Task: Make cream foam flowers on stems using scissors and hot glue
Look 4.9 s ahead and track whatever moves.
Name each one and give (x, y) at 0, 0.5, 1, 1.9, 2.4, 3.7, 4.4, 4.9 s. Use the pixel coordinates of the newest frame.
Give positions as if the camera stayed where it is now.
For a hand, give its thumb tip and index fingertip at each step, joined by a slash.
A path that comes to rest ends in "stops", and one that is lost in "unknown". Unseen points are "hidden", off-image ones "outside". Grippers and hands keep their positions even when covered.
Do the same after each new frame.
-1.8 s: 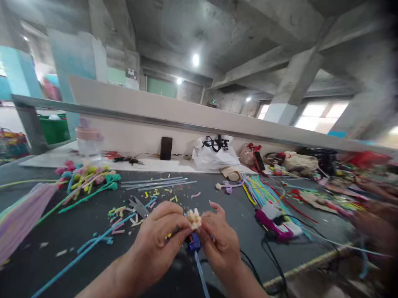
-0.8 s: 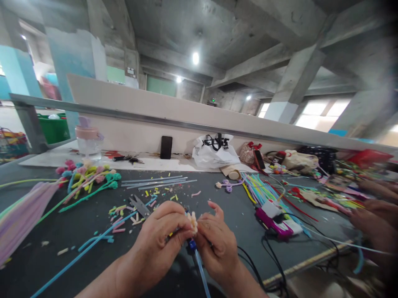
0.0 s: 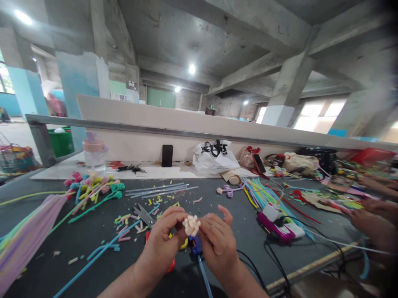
cream flower on a stem: (192, 226) (183, 222) (193, 232) (186, 212) (189, 217) (192, 220) stops
left hand: (188, 228)/(192, 222) (191, 227)/(190, 220) (192, 232)/(194, 236) (189, 221)/(191, 224) (190, 223)/(192, 232) (193, 223)/(189, 233) (193, 222)/(186, 235) (191, 225)/(184, 234)
right hand: (201, 227)/(192, 227) (195, 237)/(188, 232) (206, 231)/(202, 234) (204, 220)/(200, 216) (200, 221)/(197, 212) (200, 219)/(200, 222) (197, 222)/(195, 222) (199, 224)/(196, 229)

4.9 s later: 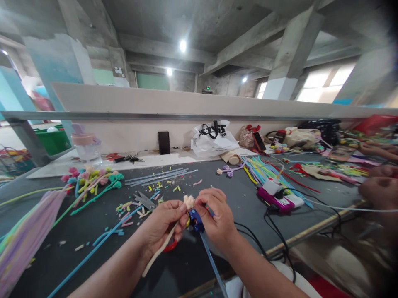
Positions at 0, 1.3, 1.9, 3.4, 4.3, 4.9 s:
cream flower on a stem: (189, 203) (189, 202) (189, 201) (200, 192) (186, 200) (189, 197)
left hand: (190, 205)/(184, 214) (189, 204)/(184, 215) (188, 202)/(185, 211) (200, 201)/(197, 207) (189, 203)/(187, 201) (178, 200)/(181, 190)
right hand: (198, 203)/(196, 208) (197, 204)/(196, 211) (201, 204)/(196, 200) (200, 199)/(200, 201) (184, 207)/(186, 214) (190, 205)/(191, 210)

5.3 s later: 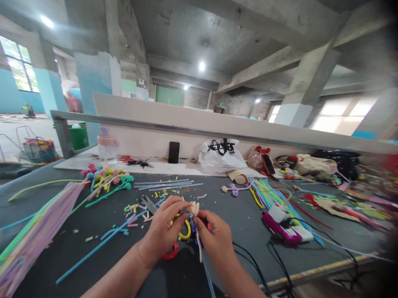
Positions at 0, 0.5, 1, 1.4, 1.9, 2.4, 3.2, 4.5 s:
cream flower on a stem: (194, 209) (193, 212) (194, 213) (192, 214) (193, 214) (191, 217) (197, 224) (194, 222)
left hand: (185, 215)/(192, 207) (187, 214)/(190, 211) (186, 216)/(191, 213) (184, 217)/(189, 218) (186, 217)/(191, 217) (185, 218)/(188, 222) (190, 233)/(197, 232) (191, 223)/(193, 230)
right hand: (195, 218)/(191, 217) (193, 219)/(190, 217) (196, 219)/(193, 222) (198, 219)/(194, 224) (199, 219)/(194, 222) (197, 222)/(193, 227) (202, 227)/(198, 231) (196, 226)/(196, 229)

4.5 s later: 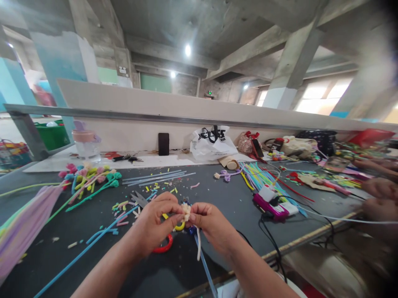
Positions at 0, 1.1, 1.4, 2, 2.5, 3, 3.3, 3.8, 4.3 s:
cream flower on a stem: (186, 213) (189, 216) (190, 216) (187, 212) (187, 208) (187, 210) (188, 209) (194, 209) (189, 206)
left hand: (183, 214)/(185, 221) (180, 212)/(186, 211) (180, 214)/(189, 211) (181, 214)/(184, 216) (182, 210)/(183, 215) (184, 211)/(184, 220) (184, 209)/(184, 217) (177, 211)/(182, 211) (178, 207)/(180, 208)
right hand: (188, 216)/(188, 219) (192, 219)/(192, 219) (192, 218)/(192, 219) (190, 213)/(192, 213) (190, 209)/(191, 204) (189, 210)/(191, 209) (193, 211)/(193, 210) (197, 216)/(191, 210) (189, 214)/(184, 209)

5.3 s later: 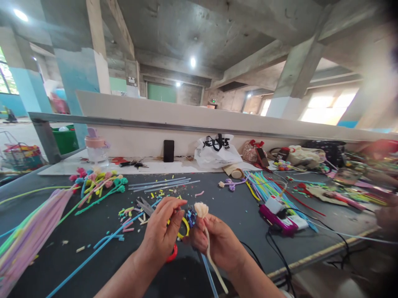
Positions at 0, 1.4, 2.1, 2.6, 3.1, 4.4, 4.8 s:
cream flower on a stem: (201, 211) (196, 220) (211, 227) (196, 204) (175, 197) (194, 207) (199, 208)
left hand: (179, 214)/(186, 206) (193, 225)/(198, 216) (185, 222)/(192, 211) (190, 216)/(192, 213) (179, 203)/(180, 205) (192, 214)/(187, 223) (191, 215)/(189, 225)
right hand: (207, 218)/(204, 230) (202, 223)/(195, 231) (209, 236)/(209, 240) (200, 211)/(201, 214) (189, 227)/(180, 212) (199, 212)/(199, 196) (195, 215)/(189, 215)

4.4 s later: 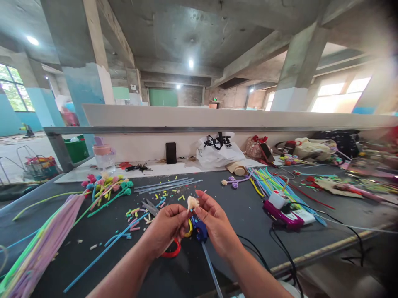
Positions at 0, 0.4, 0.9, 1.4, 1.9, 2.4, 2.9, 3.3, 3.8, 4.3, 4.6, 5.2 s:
cream flower on a stem: (192, 204) (197, 205) (209, 197) (216, 198) (201, 205) (190, 213) (182, 222) (181, 225) (177, 234) (178, 236) (177, 239) (176, 239)
left hand: (190, 210)/(187, 219) (190, 211)/(189, 221) (200, 224)/(194, 235) (205, 230)/(198, 239) (196, 228)/(191, 247) (188, 224)/(188, 222) (181, 231)/(179, 245) (176, 232)/(181, 233) (171, 235)/(172, 234) (163, 250)/(177, 241) (170, 246)/(169, 252) (167, 248)/(169, 253)
right hand: (197, 208)/(197, 194) (192, 211)/(188, 212) (203, 203)/(206, 208) (210, 204)/(213, 210) (197, 211)/(200, 219) (186, 222)/(190, 228) (181, 232)/(184, 243) (181, 236)/(184, 243) (174, 251)/(170, 251) (176, 244)/(170, 251) (177, 244)/(172, 250) (176, 244)/(173, 258)

